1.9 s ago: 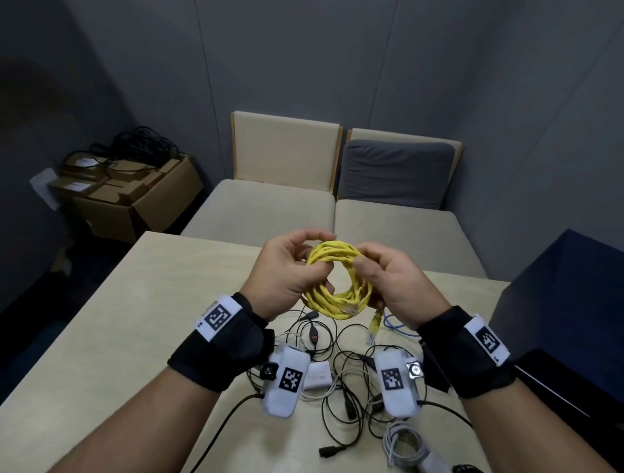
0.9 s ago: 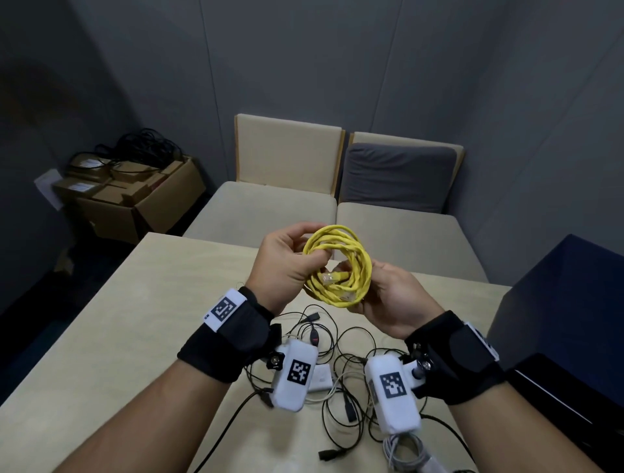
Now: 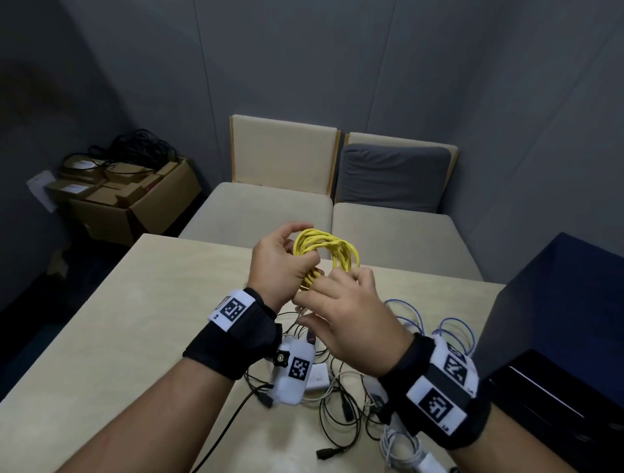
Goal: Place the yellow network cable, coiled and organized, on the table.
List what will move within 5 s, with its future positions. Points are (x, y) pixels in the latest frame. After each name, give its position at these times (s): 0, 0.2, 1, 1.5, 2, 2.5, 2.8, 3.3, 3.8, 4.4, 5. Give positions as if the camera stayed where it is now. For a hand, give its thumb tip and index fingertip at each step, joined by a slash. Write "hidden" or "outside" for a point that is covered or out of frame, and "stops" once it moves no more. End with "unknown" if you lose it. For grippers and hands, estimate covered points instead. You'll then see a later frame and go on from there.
yellow network cable: (327, 256) (327, 271) (342, 288) (346, 286) (342, 278) (358, 311) (352, 312) (350, 276) (354, 279) (351, 275) (342, 259)
left hand: (313, 256)/(317, 230) (318, 264)/(320, 244) (337, 271)/(333, 251) (325, 271)/(335, 252) (314, 239)/(335, 239) (349, 264)/(363, 278) (361, 296)/(363, 280) (344, 268)/(349, 244) (343, 267)/(348, 246) (346, 265)/(353, 237) (334, 253)/(342, 231)
right hand: (300, 315)/(296, 304) (364, 252)/(361, 240) (367, 279)/(360, 276) (369, 274)/(359, 276) (357, 273)/(359, 253) (348, 244)/(363, 249) (412, 224)/(421, 230) (359, 275)/(361, 268) (364, 268)/(356, 264) (366, 258)/(351, 262) (344, 273)/(348, 270)

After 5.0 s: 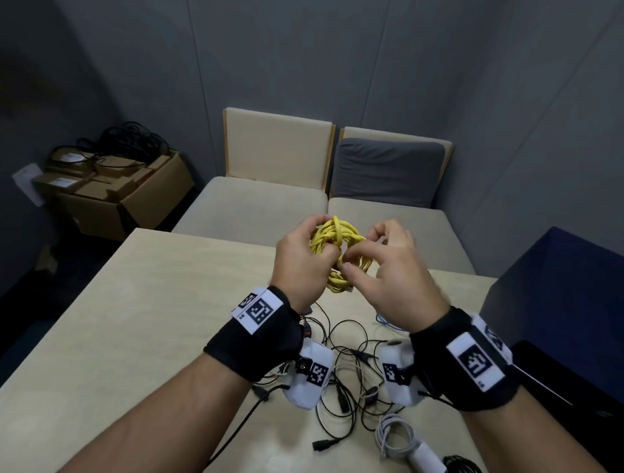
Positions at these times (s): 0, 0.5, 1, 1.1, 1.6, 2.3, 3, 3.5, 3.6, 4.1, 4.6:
yellow network cable: (339, 253) (339, 251) (318, 259) (319, 259) (335, 270) (338, 274) (355, 289) (382, 390) (393, 417) (499, 468) (461, 428)
left hand: (331, 246)/(339, 224) (335, 253)/(341, 227) (308, 252)/(308, 235) (310, 257)/(310, 243) (335, 242)/(337, 253) (334, 260)/(341, 247) (344, 281)/(342, 267) (373, 380)/(371, 369) (383, 407)/(381, 398) (492, 454)/(485, 440) (455, 415)/(450, 409)
right hand: (341, 266)/(345, 263) (341, 262)/(347, 275) (360, 283)/(363, 298) (370, 278)/(369, 292) (381, 263)/(364, 256) (389, 256)/(364, 251) (381, 265)/(362, 270) (402, 374)/(392, 376) (414, 405)/(404, 409) (528, 464)/(514, 460) (476, 414)/(472, 422)

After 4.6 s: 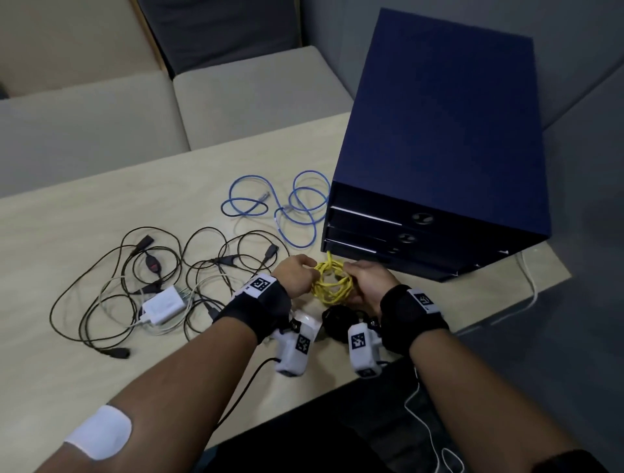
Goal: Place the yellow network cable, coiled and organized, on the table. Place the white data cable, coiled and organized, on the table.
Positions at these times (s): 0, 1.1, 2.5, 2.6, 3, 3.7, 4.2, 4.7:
yellow network cable: (331, 281) hidden (303, 294) stops
white data cable with charger: (163, 306) (163, 306) (101, 290) (84, 295) (107, 283) (81, 301) (10, 348) (17, 278)
left hand: (320, 275)/(319, 270) (103, 310)/(108, 298) (8, 308)/(35, 291) outside/(2, 307) outside outside outside outside
right hand: (341, 264)/(339, 272) (235, 273)/(241, 275) outside/(51, 306) outside/(29, 306) (78, 232)/(88, 205) outside outside (38, 230)/(47, 252)

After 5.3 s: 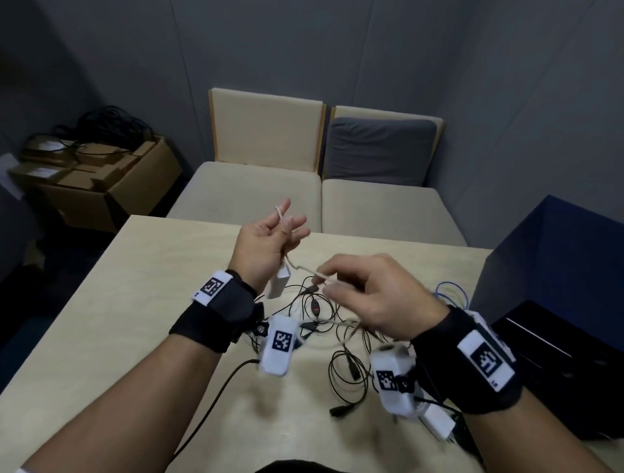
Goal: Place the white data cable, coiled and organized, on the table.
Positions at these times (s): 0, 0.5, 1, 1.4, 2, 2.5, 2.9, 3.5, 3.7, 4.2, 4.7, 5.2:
white data cable with charger: (282, 271) (320, 247) (296, 247) (269, 236) (287, 236) (307, 247) (315, 238) (310, 273) (311, 277) (285, 258) (296, 291) (313, 261)
left hand: (290, 217)/(288, 201) (307, 243)/(316, 270) (281, 217)/(289, 233) (244, 197)/(256, 206) (252, 193)/(266, 203) (298, 220)/(309, 231) (290, 225)/(300, 236) (318, 238)/(324, 247) (301, 227)/(316, 216) (288, 221)/(279, 191) (315, 253)/(318, 269) (301, 256)/(300, 273)
right hand: (321, 285)/(316, 286) (346, 214)/(349, 215) (350, 253)/(342, 236) (333, 292)/(349, 306) (384, 309)/(383, 309) (356, 225)/(347, 220) (385, 202)/(373, 220) (354, 240)/(347, 240) (335, 258)/(334, 262) (314, 317)/(321, 304) (324, 269)/(341, 268) (368, 242)/(362, 252)

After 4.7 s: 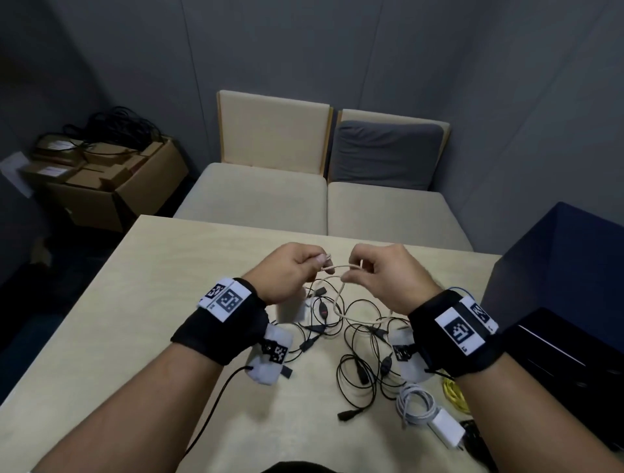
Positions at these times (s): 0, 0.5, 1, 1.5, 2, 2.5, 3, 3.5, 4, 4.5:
white data cable with charger: (310, 295) (327, 265) (313, 291) (312, 304) (313, 294) (292, 265) (300, 313) (294, 286) (288, 270) (312, 295)
left hand: (329, 256)/(332, 273) (315, 259)/(314, 276) (328, 270)/(340, 277) (338, 271)/(341, 275) (321, 234)/(328, 249) (305, 229)/(299, 213) (329, 259)/(330, 281) (286, 229)/(294, 246) (286, 229)/(285, 211) (310, 260)/(307, 277)
right hand: (338, 272)/(354, 272) (382, 246)/(375, 256) (368, 242)/(362, 254) (368, 237)/(361, 247) (350, 262)/(351, 280) (313, 312)/(318, 315) (330, 260)/(340, 262) (353, 271)/(349, 278) (302, 325)/(301, 306) (321, 292)/(320, 290)

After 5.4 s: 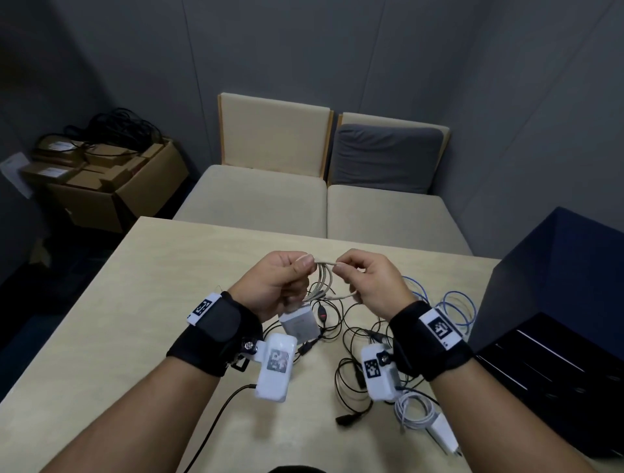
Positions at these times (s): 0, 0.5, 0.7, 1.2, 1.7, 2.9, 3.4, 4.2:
white data cable with charger: (308, 304) (314, 292) (314, 295) (318, 297) (311, 291) (323, 288) (315, 279) (312, 271)
left hand: (318, 255)/(309, 274) (307, 236)/(309, 254) (306, 238)/(308, 257) (309, 237)/(315, 260) (302, 229)/(307, 249) (316, 230)/(304, 245) (305, 225)/(301, 239) (302, 219)/(306, 231)
right hand: (335, 267)/(336, 273) (346, 236)/(348, 252) (345, 238)/(344, 252) (339, 244)/(334, 254) (337, 243)/(330, 238) (357, 241)/(360, 244) (315, 263)/(325, 262) (325, 255)/(331, 253)

